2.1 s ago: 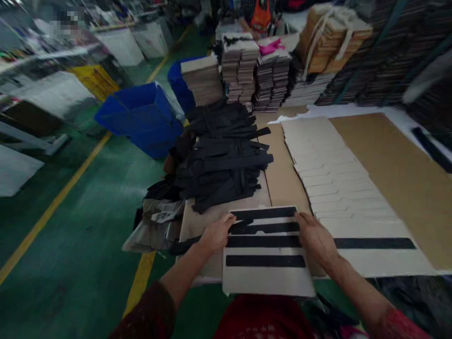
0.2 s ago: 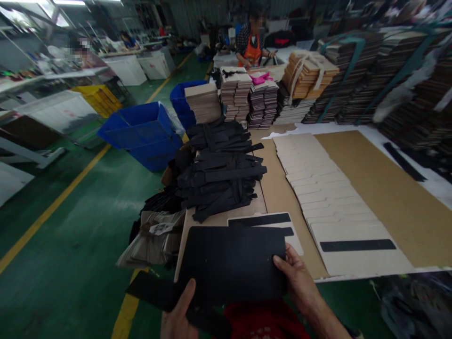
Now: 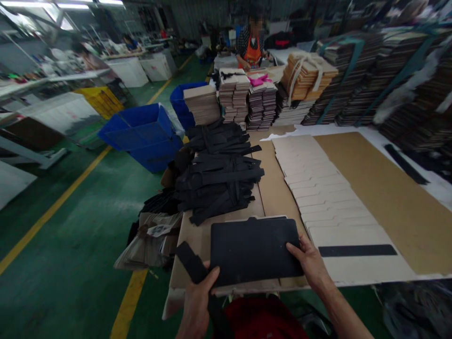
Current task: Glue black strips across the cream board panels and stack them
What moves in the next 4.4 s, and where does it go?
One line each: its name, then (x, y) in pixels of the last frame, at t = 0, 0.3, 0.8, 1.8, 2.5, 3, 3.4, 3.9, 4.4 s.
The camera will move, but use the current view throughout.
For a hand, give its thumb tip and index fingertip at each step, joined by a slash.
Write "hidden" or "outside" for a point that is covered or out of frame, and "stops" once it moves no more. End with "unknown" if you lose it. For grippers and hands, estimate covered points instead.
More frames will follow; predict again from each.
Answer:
cream board panel with black back: (255, 250) (261, 244) (259, 241) (258, 240) (261, 243) (248, 244) (310, 230) outside outside
bunch of black strips: (205, 287) (218, 274) (219, 273) (219, 275) (216, 269) (287, 252) (345, 237) (420, 218) (445, 233)
left hand: (216, 268)/(213, 264) (230, 256)/(227, 257) (224, 251)/(220, 250) (222, 246)/(221, 249) (229, 247)/(224, 252) unknown
right hand: (287, 243)/(286, 234) (287, 236)/(287, 227) (284, 231)/(284, 223) (283, 229)/(285, 220) (282, 229)/(281, 226) (287, 247)/(286, 244) (378, 245)/(369, 233) outside outside

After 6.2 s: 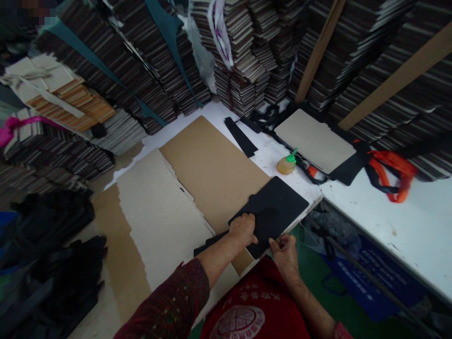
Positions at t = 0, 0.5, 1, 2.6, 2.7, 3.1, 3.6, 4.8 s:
bunch of black strips: hidden (230, 236) (230, 237) (227, 235) (226, 235) (221, 239) (170, 255) outside
cream board panel with black back: (220, 273) (220, 273) (220, 273) (220, 273) (220, 273) (220, 273) (220, 273) (207, 298)

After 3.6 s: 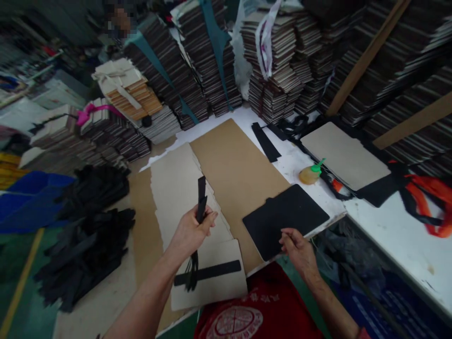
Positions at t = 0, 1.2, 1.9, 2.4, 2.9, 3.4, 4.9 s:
bunch of black strips: (197, 231) (159, 334) outside outside (146, 337) outside (157, 332)
cream board panel with black back: (209, 276) (205, 292) (209, 287) stops
black strip: hidden hidden hidden hidden (154, 323) (177, 336) (195, 284)
left hand: (215, 212)/(211, 218) (166, 338)/(173, 327) (146, 334)/(168, 333) outside/(163, 332) (160, 336)/(169, 328) outside (174, 320)/(179, 298)
right hand: (283, 235)/(280, 233) (237, 270)/(242, 258) (158, 301)/(166, 283) (155, 311)/(156, 304) (152, 326)/(160, 318) (180, 269)/(186, 266) (174, 281)/(175, 283)

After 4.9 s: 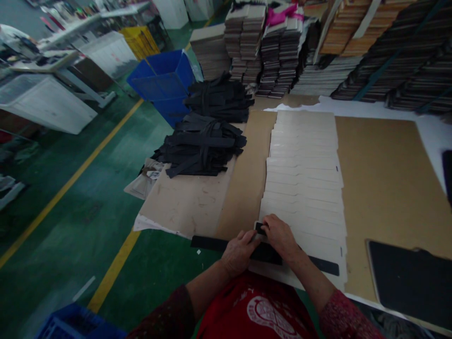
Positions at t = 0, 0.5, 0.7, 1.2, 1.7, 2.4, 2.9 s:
black strip: (291, 247) (289, 239) (297, 240) (295, 235) stops
left hand: (251, 253)/(261, 241) (245, 255)/(258, 242) (243, 253)/(259, 241) (242, 250)/(259, 240) (243, 250)/(259, 240) (245, 250)/(262, 236) (249, 253)/(267, 234)
right hand: (265, 226)/(263, 227) (287, 238)/(284, 230) (330, 255)/(325, 250) (336, 243)/(336, 242) (336, 241)/(336, 241) (332, 243)/(325, 239) (317, 254)/(296, 232)

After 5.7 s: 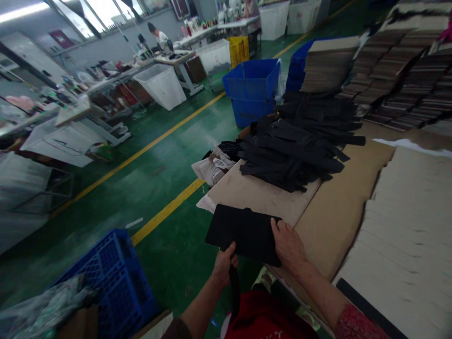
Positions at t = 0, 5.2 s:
cream board panel with black back: (244, 235) outside
left hand: (233, 241)/(234, 246) (310, 270)/(318, 266)

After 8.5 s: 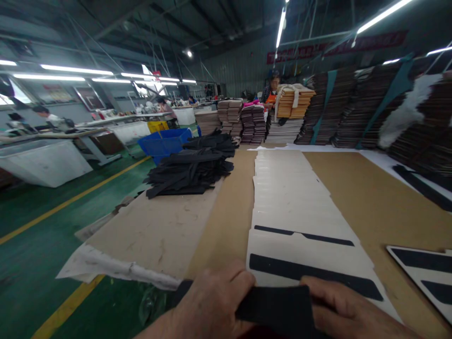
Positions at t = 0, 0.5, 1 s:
bunch of black strips: (212, 299) (221, 279) (222, 282)
black strip: (279, 307) (307, 243) (307, 248)
left hand: (245, 307)/(249, 300) (251, 271)/(264, 258) (251, 276)/(262, 259)

